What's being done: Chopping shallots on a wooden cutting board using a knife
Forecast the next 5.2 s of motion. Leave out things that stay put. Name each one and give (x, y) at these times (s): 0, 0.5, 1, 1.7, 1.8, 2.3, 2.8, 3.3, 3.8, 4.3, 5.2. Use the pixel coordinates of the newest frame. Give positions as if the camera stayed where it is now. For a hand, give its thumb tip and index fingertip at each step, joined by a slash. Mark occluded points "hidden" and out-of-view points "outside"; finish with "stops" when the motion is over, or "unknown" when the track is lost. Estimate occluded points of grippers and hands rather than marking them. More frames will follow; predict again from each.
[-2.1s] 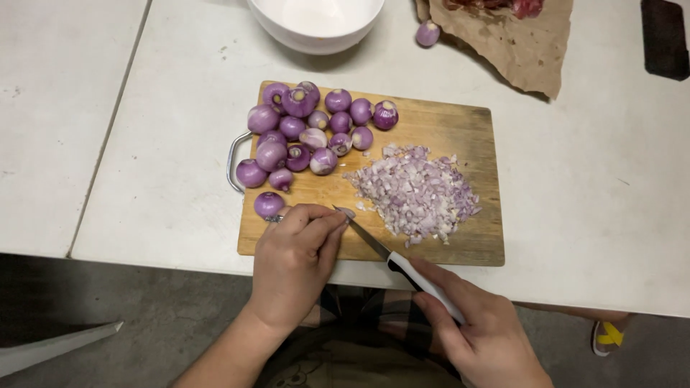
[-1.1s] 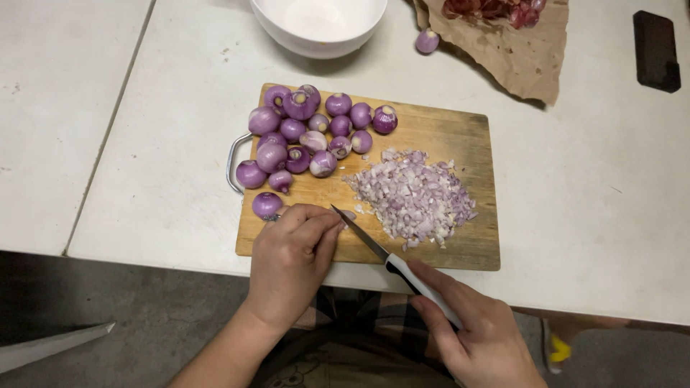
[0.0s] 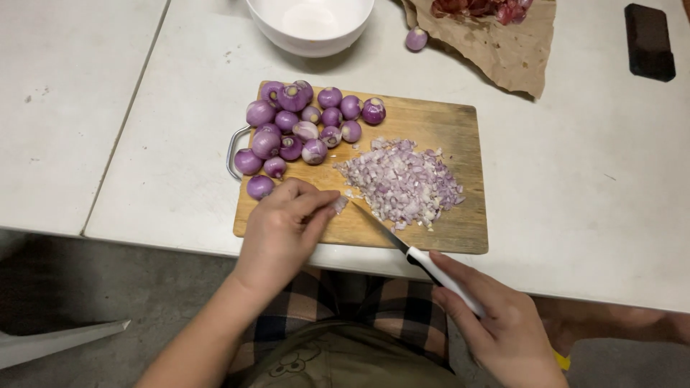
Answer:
knife with black and white handle: (413, 253) (412, 255) (402, 248) (392, 240) (389, 239) (396, 249) (396, 240) (398, 240) (392, 239) (401, 243) (401, 251)
left hand: (338, 206)/(339, 195) (331, 207)/(340, 196) (348, 213)/(357, 196) (348, 204)/(347, 197) (348, 204)/(347, 199) (346, 202)/(346, 198) (352, 202)/(348, 201) (347, 203)/(350, 203) stops
right hand: (441, 297)/(434, 257) (438, 295)/(431, 257) (427, 285)/(421, 248) (415, 286)/(413, 247) (410, 285)/(409, 245) (416, 293)/(415, 253) (418, 283)/(415, 245) (420, 282)/(416, 244) (417, 282)/(412, 244) (426, 283)/(421, 248) (425, 291)/(420, 253)

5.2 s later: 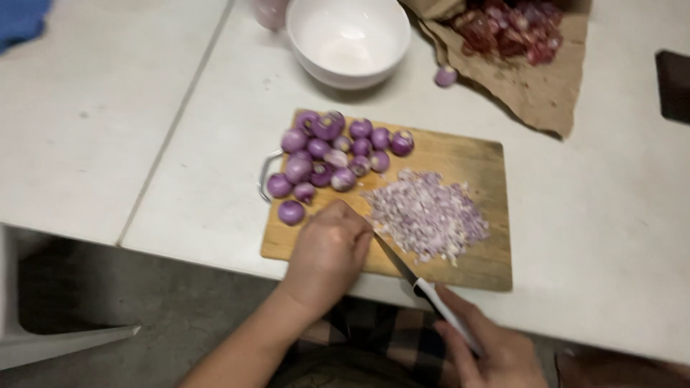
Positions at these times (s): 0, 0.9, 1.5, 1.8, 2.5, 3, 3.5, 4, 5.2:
knife with black and white handle: (420, 285) (483, 261) (485, 260) (486, 256) (500, 274) (485, 271) (474, 291) (471, 282) (504, 280)
left hand: (368, 232)/(368, 233) (395, 217)/(403, 178) (415, 223)/(424, 218) (432, 247)/(469, 230) (425, 257)/(442, 198) (415, 251)/(430, 207) (398, 208)/(403, 176) (400, 208)/(406, 178) (407, 254)/(433, 238)
right hand: (444, 329)/(440, 288) (500, 308)/(501, 268) (500, 303)/(511, 269) (505, 298)/(513, 269) (516, 336)/(524, 295) (502, 322)/(504, 287) (498, 341)/(500, 305) (491, 329)/(495, 297) (529, 330)/(536, 295)

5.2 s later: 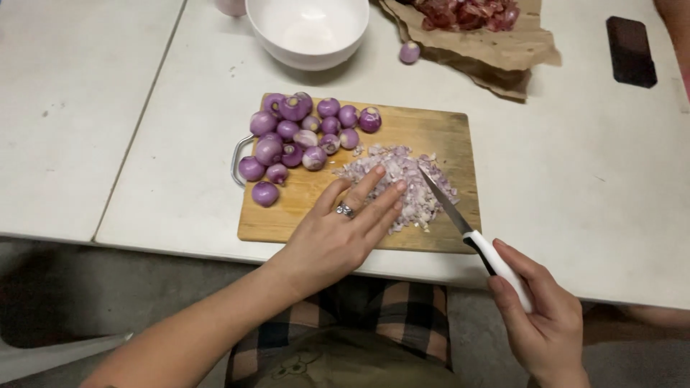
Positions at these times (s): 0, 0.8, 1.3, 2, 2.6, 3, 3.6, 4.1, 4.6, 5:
knife with black and white handle: (472, 237) (455, 229) (469, 230) (400, 238) (450, 185) (401, 249) (393, 245) (381, 237) (373, 232) (381, 246)
peeled purple shallot: (265, 194) (265, 194) (290, 200) (326, 209) (336, 205) (335, 203) (330, 199) (331, 197) (334, 196) (340, 186)
left hand: (378, 220)/(401, 202) (398, 250)/(408, 241) (293, 195)/(287, 182) (332, 220)/(323, 201) (338, 218)/(331, 194) (337, 215)/(328, 199) (333, 210)/(328, 198) (329, 211)/(328, 201) (329, 206)/(327, 196) (335, 211)/(331, 196)
right hand: (497, 280)/(502, 248) (476, 272)/(476, 239) (494, 269)/(485, 238) (417, 274)/(408, 236) (472, 212)/(448, 198) (423, 281)/(408, 244) (418, 280)/(400, 239) (404, 272)/(383, 229) (393, 264)/(375, 229) (400, 276)/(382, 242)

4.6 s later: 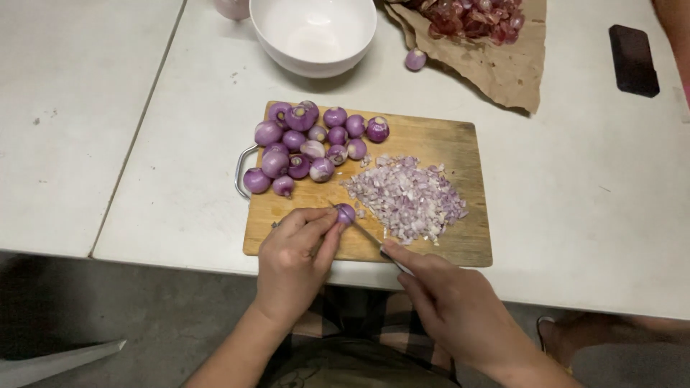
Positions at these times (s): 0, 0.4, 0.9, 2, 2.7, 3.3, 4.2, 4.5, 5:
knife with black and white handle: (384, 250) (392, 264) (438, 277) (412, 268) (433, 270) (424, 269) (412, 269) (406, 267) (412, 260)
peeled purple shallot: (344, 213) (351, 203) hidden (353, 208) (348, 222) (350, 227) (354, 227) (357, 233) (351, 224)
purple shallot half: hidden (343, 221) hidden hidden (293, 210) stops
left hand: (339, 224)/(336, 214) (345, 229)/(341, 214) (361, 232)/(364, 197) (336, 225)/(341, 206) (353, 225)/(346, 201) (354, 238)/(349, 216) (355, 239)/(354, 225) (356, 238)/(363, 220) (354, 229)/(352, 216)
right hand: (405, 284)/(386, 247) (411, 296)/(392, 260) (464, 309)/(443, 270) (436, 297)/(418, 262) (455, 299)/(440, 264) (445, 298)/(430, 264) (438, 301)/(420, 266) (429, 297)/(409, 263) (435, 293)/(421, 254)

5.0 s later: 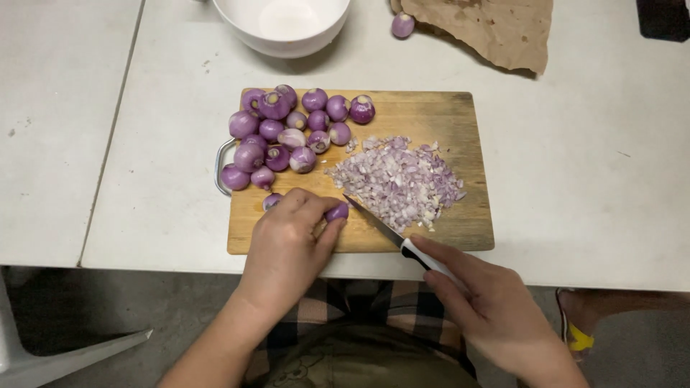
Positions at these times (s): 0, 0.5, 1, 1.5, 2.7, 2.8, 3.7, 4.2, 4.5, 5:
knife with black and white handle: (406, 246) (391, 248) (401, 247) (389, 244) (406, 258) (408, 254) (401, 258) (381, 252) (392, 260) (388, 258)
left hand: (341, 217)/(338, 203) (337, 221)/(337, 200) (339, 216)/(335, 208) (340, 215)/(334, 215) (332, 219)/(332, 220) (329, 219)/(333, 218) (326, 222)/(330, 221) (326, 223)/(332, 218) (329, 221)/(326, 225) (325, 225)/(328, 222)
right hand: (432, 279)/(415, 239) (414, 278)/(396, 244) (428, 279)/(409, 240) (413, 275)/(396, 238) (432, 294)/(415, 252) (435, 295)/(417, 249) (427, 296)/(409, 251) (404, 288)/(385, 247) (418, 297)/(399, 255) (411, 297)/(395, 252)

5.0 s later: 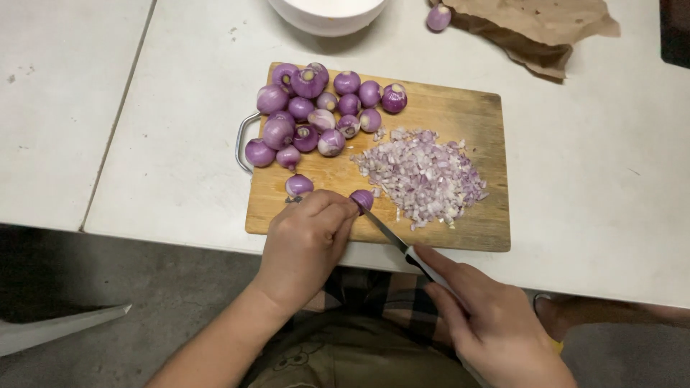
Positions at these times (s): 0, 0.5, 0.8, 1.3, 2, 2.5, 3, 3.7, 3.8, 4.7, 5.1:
knife with black and white handle: (411, 253) (417, 260) (413, 257) (392, 245) (451, 261) (429, 257) (430, 247) (423, 251) (430, 252) (433, 249) (426, 243)
peeled purple shallot: (362, 200) (362, 200) (362, 201) (363, 199) (367, 206) (362, 206) (370, 202) (374, 201) (372, 201) (376, 197) (376, 196)
left hand: (350, 214)/(354, 211) (352, 211)/(351, 213) (352, 214)/(350, 215) (349, 214)/(350, 216) (368, 210)/(383, 193) (368, 220)/(365, 195) (375, 215)/(373, 188) (374, 206)/(372, 196) (373, 207)/(372, 195) (378, 202)/(374, 194) (378, 201)/(372, 197)
right hand: (433, 294)/(419, 248) (441, 300)/(425, 254) (436, 297)/(423, 252) (413, 282)/(400, 241) (473, 298)/(460, 254) (448, 291)/(437, 249) (449, 285)/(442, 241) (443, 289)/(432, 247) (451, 289)/(437, 248) (455, 286)/(443, 243) (449, 281)/(436, 235)

